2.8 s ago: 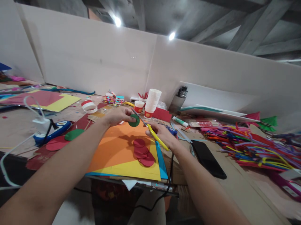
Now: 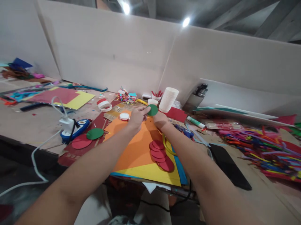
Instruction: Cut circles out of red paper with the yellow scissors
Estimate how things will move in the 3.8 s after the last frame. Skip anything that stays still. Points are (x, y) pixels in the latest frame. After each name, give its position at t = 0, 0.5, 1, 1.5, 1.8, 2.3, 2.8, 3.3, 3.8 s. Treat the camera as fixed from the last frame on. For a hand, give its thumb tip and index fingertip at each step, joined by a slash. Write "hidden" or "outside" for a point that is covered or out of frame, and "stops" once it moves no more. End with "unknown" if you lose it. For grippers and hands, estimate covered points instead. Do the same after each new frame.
small green paper circle: (152, 110) (145, 105) (150, 110) (150, 110) (150, 110) (150, 110) (151, 113) stops
pile of small red paper circles: (160, 155) (160, 155) (160, 156) (157, 147) (157, 138) (154, 144) (153, 150) stops
left hand: (152, 106)/(147, 111) (145, 102)/(141, 107) (149, 108)/(146, 111) (150, 108)/(146, 110) (150, 108)/(146, 110) (150, 108)/(146, 111) (152, 110)/(147, 112) stops
right hand: (153, 117)/(153, 116) (158, 138)/(153, 134) (167, 173)/(151, 146) (158, 147)/(150, 144) (157, 139)/(152, 131) (153, 145)/(147, 136) (154, 139)/(153, 131) (183, 119)/(187, 112) (192, 113)/(193, 113)

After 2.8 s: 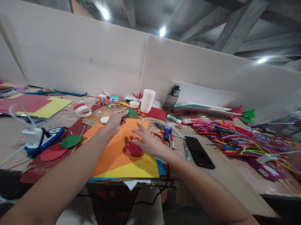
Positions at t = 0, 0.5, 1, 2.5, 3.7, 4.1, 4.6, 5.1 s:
small green paper circle: (130, 113) (131, 114) (131, 113) (136, 117) (137, 115) (138, 118) (141, 120) (140, 121)
red paper sheet: (157, 114) (156, 113) (160, 110) (156, 114) (143, 106) (145, 110) (146, 112) (146, 112)
left hand: (130, 111)/(127, 113) (132, 111)/(128, 113) (132, 112)/(129, 113) (137, 115)/(133, 117) (136, 112)/(133, 113) (139, 116)/(134, 110) (142, 118)/(139, 119) (143, 120)/(141, 119)
right hand: (134, 137)/(134, 130) (163, 117)/(166, 111) (169, 110)/(170, 111) (160, 109)/(161, 108) (136, 121)/(138, 114) (140, 116)/(141, 115) (142, 119)/(142, 116) (142, 120)/(142, 118)

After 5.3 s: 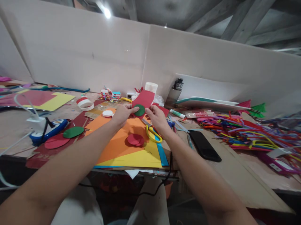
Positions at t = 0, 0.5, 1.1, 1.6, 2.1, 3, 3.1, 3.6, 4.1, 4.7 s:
yellow and red handled scissors: (150, 130) (148, 127) (147, 116) (149, 117) (149, 118) (149, 118) stops
small green paper circle: (139, 111) (132, 104) (131, 101) (133, 102) (135, 103) (135, 104) (135, 104) (136, 104) stops
red paper sheet: (143, 102) (132, 97) (130, 91) (134, 93) (136, 95) (136, 94) (136, 95) (138, 95) (139, 96) (141, 97)
left hand: (142, 107)/(139, 108) (132, 101)/(129, 102) (131, 98)/(128, 99) (134, 99)/(131, 99) (136, 100)/(133, 101) (136, 100)/(133, 100) (136, 100)/(133, 100) (137, 101)/(135, 101) stops
right hand: (146, 109)/(145, 110) (152, 130)/(152, 123) (148, 122)/(146, 110) (146, 121)/(144, 115) (142, 121)/(143, 119) unknown

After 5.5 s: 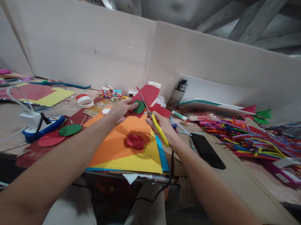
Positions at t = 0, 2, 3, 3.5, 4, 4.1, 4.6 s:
yellow and red handled scissors: (153, 117) (153, 121) (150, 128) (154, 136) stops
small green paper circle: (138, 107) (136, 111) (122, 97) (137, 108) (144, 121) (143, 122) (147, 122)
red paper sheet: (146, 98) (147, 103) (125, 89) (146, 101) (152, 119) (151, 121) (156, 128)
left hand: (141, 104)/(140, 104) (140, 108)/(138, 108) (124, 94)/(123, 93) (141, 106)/(141, 105) (143, 120)/(147, 120) (145, 122)/(147, 123) (150, 123)/(150, 120)
right hand: (146, 120)/(150, 122) (145, 122)/(150, 126) (147, 130)/(148, 126) (149, 120)/(149, 115) (148, 124)/(150, 117) (148, 124)/(149, 122) (151, 122)/(150, 121)

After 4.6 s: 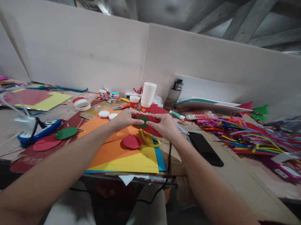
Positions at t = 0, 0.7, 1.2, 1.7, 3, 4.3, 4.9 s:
yellow and red handled scissors: (148, 137) (148, 137) (142, 130) (144, 116) (147, 117) (148, 121) (147, 122)
small green paper circle: (142, 122) (127, 105) (130, 109) (116, 97) (135, 109) (134, 109) (132, 110)
red paper sheet: (152, 128) (136, 102) (139, 106) (123, 89) (148, 104) (146, 107) (145, 108)
left hand: (146, 123)/(146, 120) (132, 103)/(129, 101) (134, 108)/(131, 108) (118, 94)/(114, 96) (139, 108)/(138, 107) (137, 108)/(137, 108) (135, 110)/(136, 109)
right hand: (147, 122)/(146, 122) (150, 118)/(152, 113) (147, 133)/(146, 127) (148, 123)/(146, 115) (142, 121)/(144, 122) (141, 123)/(143, 124) (141, 123)/(142, 124)

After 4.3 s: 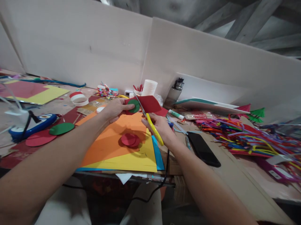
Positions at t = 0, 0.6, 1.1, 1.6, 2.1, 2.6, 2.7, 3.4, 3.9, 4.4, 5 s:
yellow and red handled scissors: (149, 119) (148, 119) (147, 120) (146, 120) (149, 117) (149, 114) (150, 114) (161, 108) (164, 106) (149, 119) (150, 116)
small green paper circle: (134, 106) (131, 107) (130, 108) (128, 109) (125, 108) (141, 117) (141, 117) (146, 113) (139, 108) (127, 99) (134, 103)
red paper sheet: (146, 104) (145, 106) (144, 107) (142, 107) (134, 108) (145, 122) (146, 124) (149, 121) (145, 115) (138, 105) (144, 105)
left hand: (137, 106)/(136, 106) (135, 107)/(135, 106) (133, 109)/(135, 108) (132, 110)/(133, 108) (129, 109)/(128, 107) (141, 118)/(141, 115) (142, 119)/(143, 116) (148, 114)/(146, 113) (143, 108)/(139, 108) (132, 98)/(126, 99) (137, 102)/(133, 103)
right hand: (140, 121)/(143, 122) (141, 121)/(141, 122) (140, 122)/(141, 124) (139, 123)/(140, 124) (145, 122)/(144, 117) (147, 120)/(146, 109) (147, 119)/(147, 109) (149, 115)/(155, 107) (154, 110)/(158, 102) (140, 121)/(145, 125) (141, 118)/(147, 124)

